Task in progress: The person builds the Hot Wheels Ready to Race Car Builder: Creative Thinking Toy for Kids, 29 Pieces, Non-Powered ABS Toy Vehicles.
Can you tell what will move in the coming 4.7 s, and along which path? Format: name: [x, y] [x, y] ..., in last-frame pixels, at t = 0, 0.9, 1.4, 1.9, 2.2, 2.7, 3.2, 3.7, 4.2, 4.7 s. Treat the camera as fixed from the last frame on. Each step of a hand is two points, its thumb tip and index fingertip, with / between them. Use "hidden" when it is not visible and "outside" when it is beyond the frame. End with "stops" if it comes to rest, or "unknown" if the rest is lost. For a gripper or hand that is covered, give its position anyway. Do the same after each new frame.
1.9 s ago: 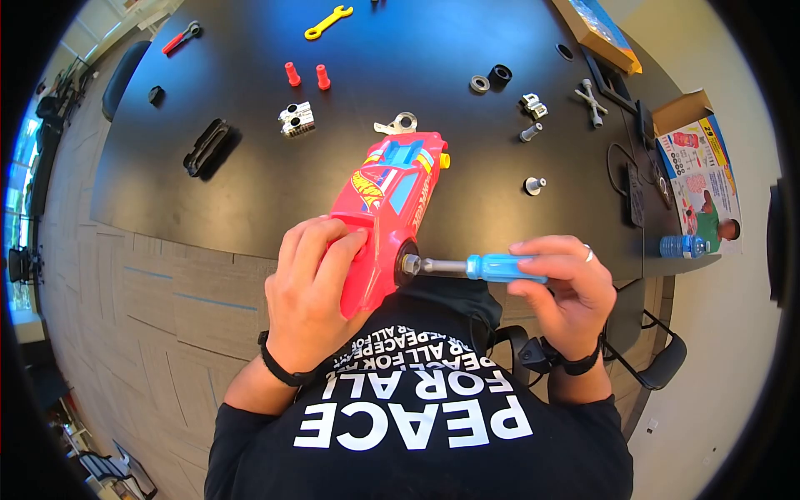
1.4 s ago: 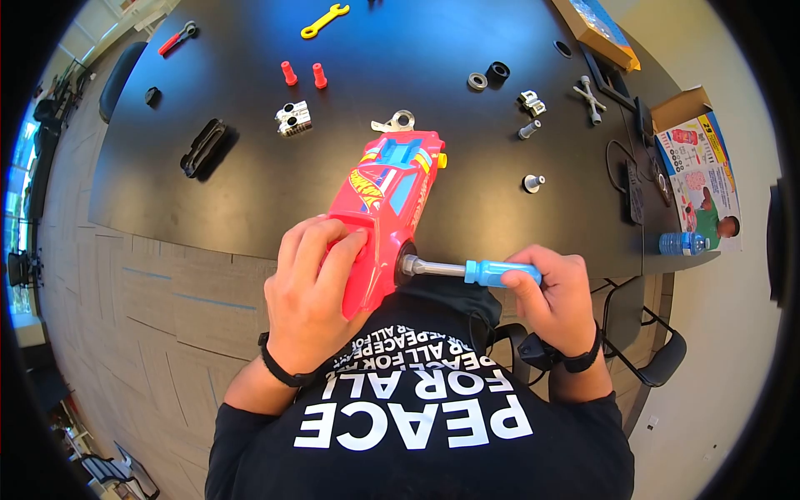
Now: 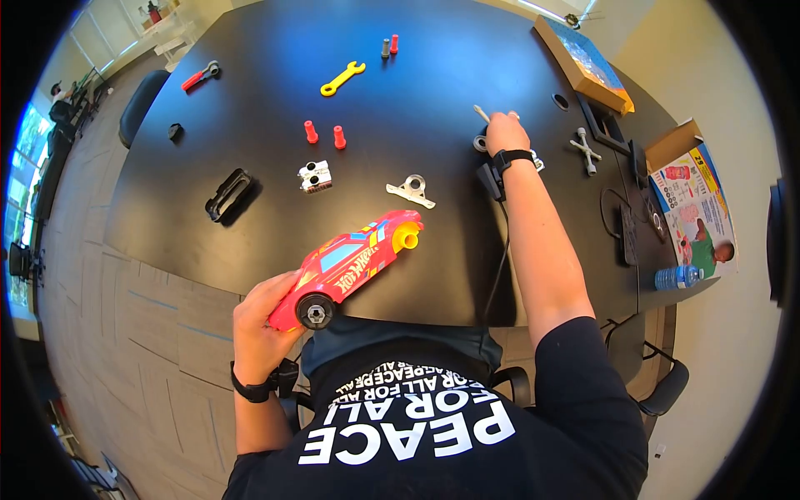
red toy car: [350, 266] [353, 260] [345, 267] [349, 263] [348, 263] [346, 263] [344, 258] [348, 260] [356, 264] [364, 274]
blue-handled screwdriver: [488, 120] [477, 157] [493, 145] [507, 208] [458, 224] [444, 228] [446, 246] [503, 201] [487, 249] [472, 264]
black tire: hidden [413, 231] [408, 240] [410, 236] [408, 237] [406, 235] [409, 229] [413, 236] [419, 241] [433, 251]
gray wheel rim: [480, 142] [475, 152] [472, 156] [461, 220] [419, 240] [409, 236] [411, 230] [411, 237] [419, 242] [434, 250]
gray bolt: [528, 188] [528, 188] [528, 188] [528, 188] [528, 188] [528, 188] [528, 188] [531, 186] [441, 245] [442, 251]
gray bolt: [316, 312] [318, 304] [310, 307] [309, 304] [308, 304] [307, 303] [307, 298] [309, 302] [321, 311] [348, 328]
left hand: [310, 309]/[297, 271] [320, 306]/[307, 266] [308, 306]/[296, 268] [310, 302]/[299, 263] [310, 301]/[298, 263] [308, 302]/[298, 264] [311, 300]/[298, 259] [310, 300]/[298, 261] [314, 303]/[305, 265] [331, 316]/[321, 281]
right hand: [495, 122]/[494, 119] [465, 158]/[473, 132] [472, 154]/[480, 149] [467, 213]/[465, 201] [429, 231]/[428, 219] [413, 230]/[419, 219] [417, 240]/[419, 203] [490, 200]/[520, 180] [451, 254]/[440, 235] [440, 262]/[443, 237]

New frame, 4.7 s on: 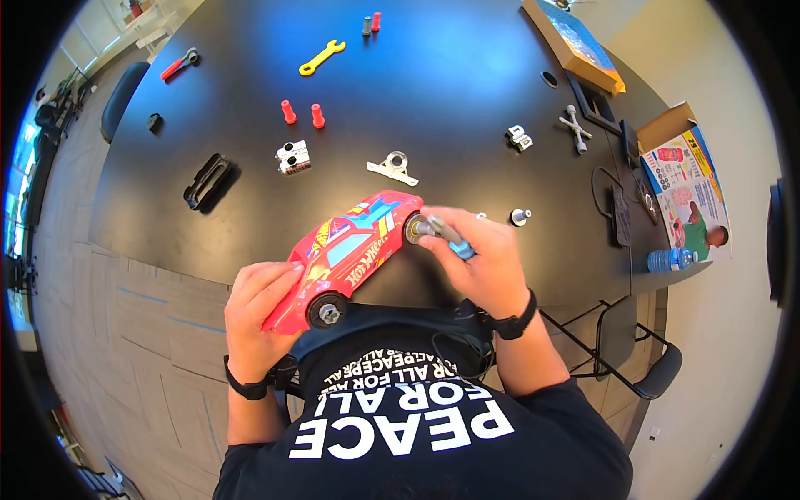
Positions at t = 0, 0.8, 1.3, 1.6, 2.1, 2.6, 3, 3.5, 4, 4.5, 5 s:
red toy car: [344, 256] [356, 267] [364, 268] [365, 270] [362, 266] [364, 267] [367, 267] [376, 246] [390, 223] stops
blue-handled screwdriver: [458, 242] [472, 253] [481, 261] [476, 256] [474, 257] [473, 261] [469, 262] [481, 273] [492, 289] [502, 278] [503, 274]
black tire: [415, 229] [420, 239] [427, 240] [426, 242] [425, 237] [425, 240] [427, 243] hidden hidden hidden hidden
gray wheel rim: [416, 229] [423, 239] [430, 240] [427, 242] [426, 237] [427, 240] hidden hidden hidden hidden hidden
gray bolt: [424, 229] [428, 240] [435, 234] [434, 237] [432, 233] [431, 235] [432, 238] [445, 251] [452, 253] stops
gray bolt: [329, 314] [371, 326] [377, 327] [379, 328] [377, 325] [377, 326] [377, 327] [358, 303] [360, 265] stops
chrome engine block with two holes: [292, 156] [292, 156] [292, 156] [292, 156] [292, 156] [292, 156] [292, 156] [292, 156] [292, 156] [297, 161] [352, 218]
left hand: [311, 302]/[298, 265] [329, 321]/[332, 287] [333, 325]/[337, 288] [337, 324]/[340, 293] [336, 322]/[339, 289] [337, 322]/[340, 291] [337, 322]/[343, 292] [319, 284]/[336, 258] [308, 242]/[353, 215] [290, 174]/[302, 148] [337, 234]/[353, 192]
right hand: [423, 242]/[426, 215] [473, 267]/[459, 233] [489, 268]/[471, 240] [477, 252]/[479, 219] [472, 255]/[484, 218] [473, 249]/[476, 223] [464, 260]/[463, 240] [474, 277]/[475, 269] [489, 292]/[488, 288] [493, 282]/[495, 277] [493, 278]/[495, 273]

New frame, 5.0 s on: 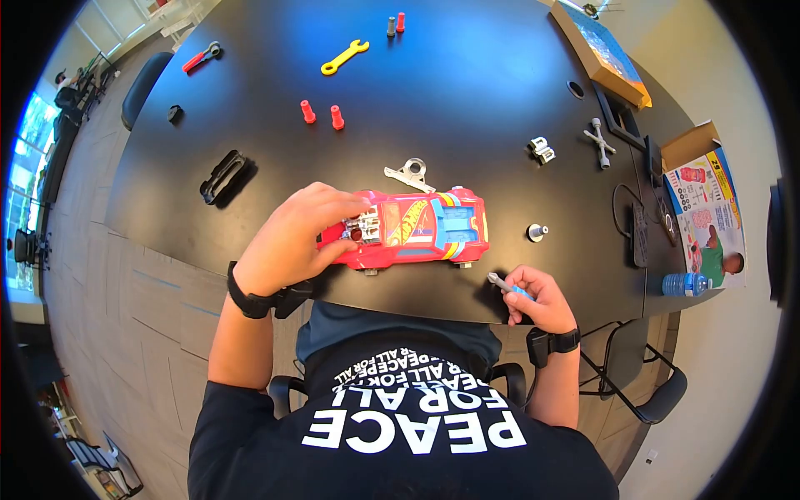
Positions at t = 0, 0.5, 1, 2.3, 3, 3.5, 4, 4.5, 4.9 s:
red toy car: [400, 230] [411, 234] [402, 257] stops
blue-handled screwdriver: [514, 290] [514, 289] [519, 282] [494, 212] [382, 185] [383, 195] [379, 204] [381, 210] [386, 202]
chrome engine block with two holes: [362, 226] [374, 225] [371, 254] stops
red screw: [338, 117] [338, 117] hidden [378, 198] hidden hidden hidden hidden hidden
left hand: [347, 241]/[366, 200] [351, 231]/[374, 193] [331, 111]/[330, 116] [374, 203]/[368, 189] [376, 217]/[379, 202] [373, 219]/[384, 208] [382, 222]/[394, 211] [388, 230]/[395, 215] [388, 228]/[399, 208]
right hand: [504, 294]/[506, 288] [505, 292]/[506, 287] [509, 287]/[510, 278] [535, 207]/[549, 152] [364, 190]/[365, 147] [363, 204]/[354, 160] [374, 215]/[346, 152] [368, 218]/[348, 168] [375, 207]/[365, 170]

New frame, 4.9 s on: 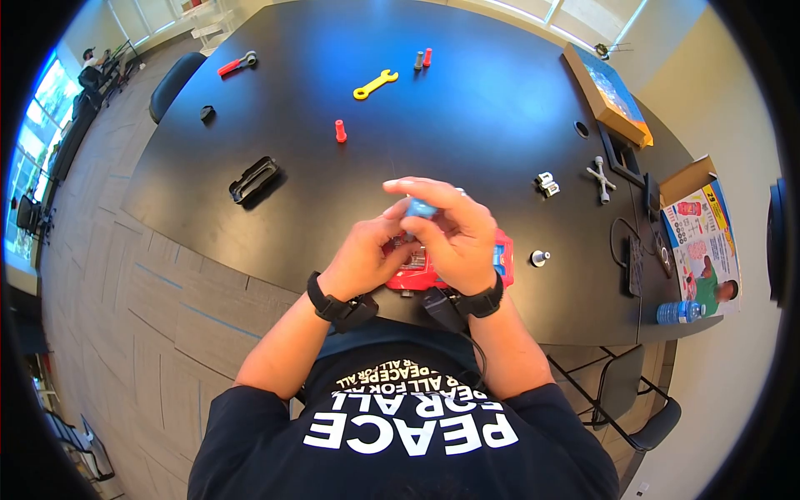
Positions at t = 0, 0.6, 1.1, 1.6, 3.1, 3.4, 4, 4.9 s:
blue-handled screwdriver: [419, 212] [530, 305] [520, 307] [508, 304] [402, 220] [390, 217] [419, 208] [409, 203]
red screw: [340, 131] [340, 131] [358, 158] [383, 197] hidden hidden hidden hidden
left hand: [410, 241]/[422, 224] [342, 136]/[357, 113] [327, 148]/[323, 149] [383, 204]/[376, 183] [403, 239]/[394, 224] [396, 230]/[394, 213] [405, 239]/[413, 220] [404, 236]/[408, 216]
right hand: [407, 216]/[404, 183] [552, 291]/[551, 265] [530, 296]/[532, 271] [518, 291]/[518, 267] [390, 222]/[394, 193] [386, 238]/[367, 205] [406, 206]/[420, 174] [402, 215]/[386, 189]

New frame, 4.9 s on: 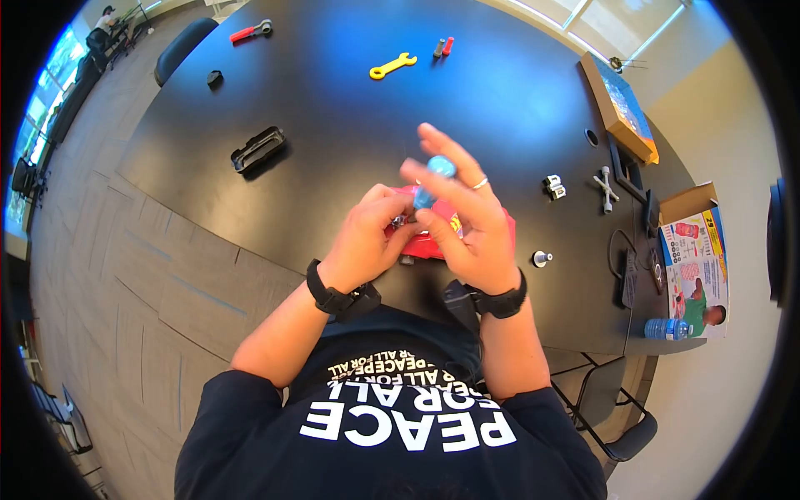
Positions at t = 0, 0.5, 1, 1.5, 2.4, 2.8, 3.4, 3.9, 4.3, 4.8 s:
red toy car: [431, 240] [431, 240] [431, 240] [429, 250] [402, 222] [399, 225] [397, 225] [400, 226] [400, 224] [406, 218]
blue-handled screwdriver: [430, 187] [430, 200] [431, 199] [427, 202] [562, 192] [574, 202] [461, 230] [462, 235] [493, 261] [507, 300]
gray bolt: hidden hidden hidden hidden [447, 270] [446, 272] [445, 273] [448, 272] [446, 272] [463, 259]
small chrome ribbed engine piece: [555, 187] [555, 187] [555, 187] [555, 187] [553, 188] [564, 203] [442, 233] [445, 232] [449, 231] [456, 217]
left hand: [413, 221]/[420, 202] [413, 225]/[425, 211] [414, 225]/[424, 216] [409, 222]/[421, 201] [429, 247]/[431, 197] [423, 256]/[432, 198] [423, 257]/[433, 199] [426, 254]/[434, 198] [425, 256]/[431, 198] [424, 239]/[456, 216]
right hand: [420, 199]/[409, 170] [421, 200]/[413, 159] [413, 210]/[403, 166] [412, 211]/[412, 166] [565, 193]/[556, 179] [567, 203]/[570, 195] [450, 232]/[451, 220] [455, 233]/[457, 219] [471, 253]/[480, 229] [489, 294]/[497, 279]

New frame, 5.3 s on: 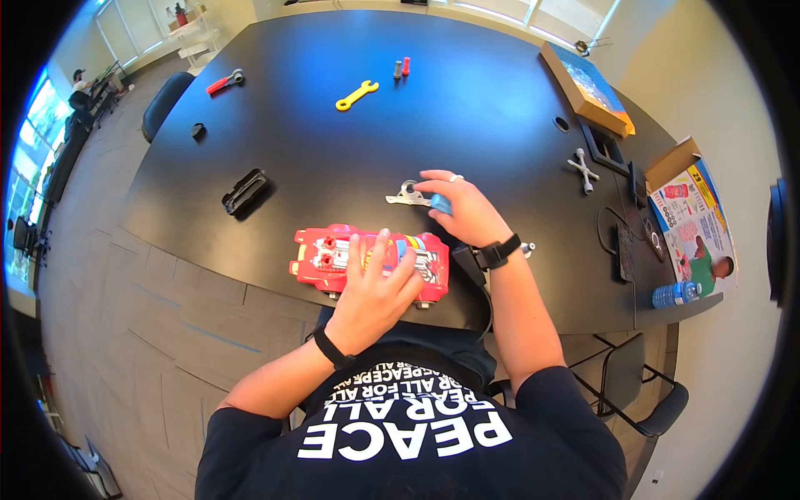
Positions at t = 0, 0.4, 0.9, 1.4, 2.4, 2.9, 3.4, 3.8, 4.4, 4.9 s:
red toy car: [371, 264] [385, 292] [406, 290] [406, 298] [385, 276] [397, 290] stops
blue-handled screwdriver: [436, 203] [432, 196] [488, 234] [457, 218] [521, 235] [431, 201] [459, 212] [433, 224] [434, 220] [441, 221]
black tire: hidden [434, 330] [370, 234] [377, 241] [351, 220] [371, 235] [383, 236] stops
gray wheel rim: hidden [434, 334] hidden hidden hidden [362, 236] [376, 237] stops
gray bolt: [424, 305] [433, 336] [353, 233] [362, 240] [340, 222] [359, 236] [372, 237] stops
gray bolt: hidden hidden [357, 354] [358, 353] [350, 322] [361, 337] [373, 339] stops
chrome engine block with two holes: [331, 254] [330, 278] hidden hidden hidden hidden hidden hidden hidden hidden
red screw: [329, 242] [330, 263] hidden hidden hidden hidden hidden hidden hidden hidden
chrome bumper with ring: [409, 195] [420, 205] [448, 233] [413, 226] [378, 204] [394, 216] [401, 219] stops
gray wide-head screw: [528, 249] [528, 249] hidden hidden [496, 226] [398, 226] [413, 231] [402, 225] stops
left hand: [406, 283]/[407, 273] [395, 309]/[420, 285] [389, 287]/[391, 232] [393, 286]/[398, 242] [366, 253]/[370, 225] [387, 278]/[383, 240] [398, 277]/[390, 238] stops
right hand: [434, 208]/[423, 184] [430, 203]/[429, 188] [455, 252]/[442, 210] [438, 231]/[439, 198] [492, 230]/[491, 216] [415, 206]/[426, 199] [464, 204]/[473, 195] [452, 233]/[464, 216] [436, 219]/[449, 196] [442, 217]/[457, 205]

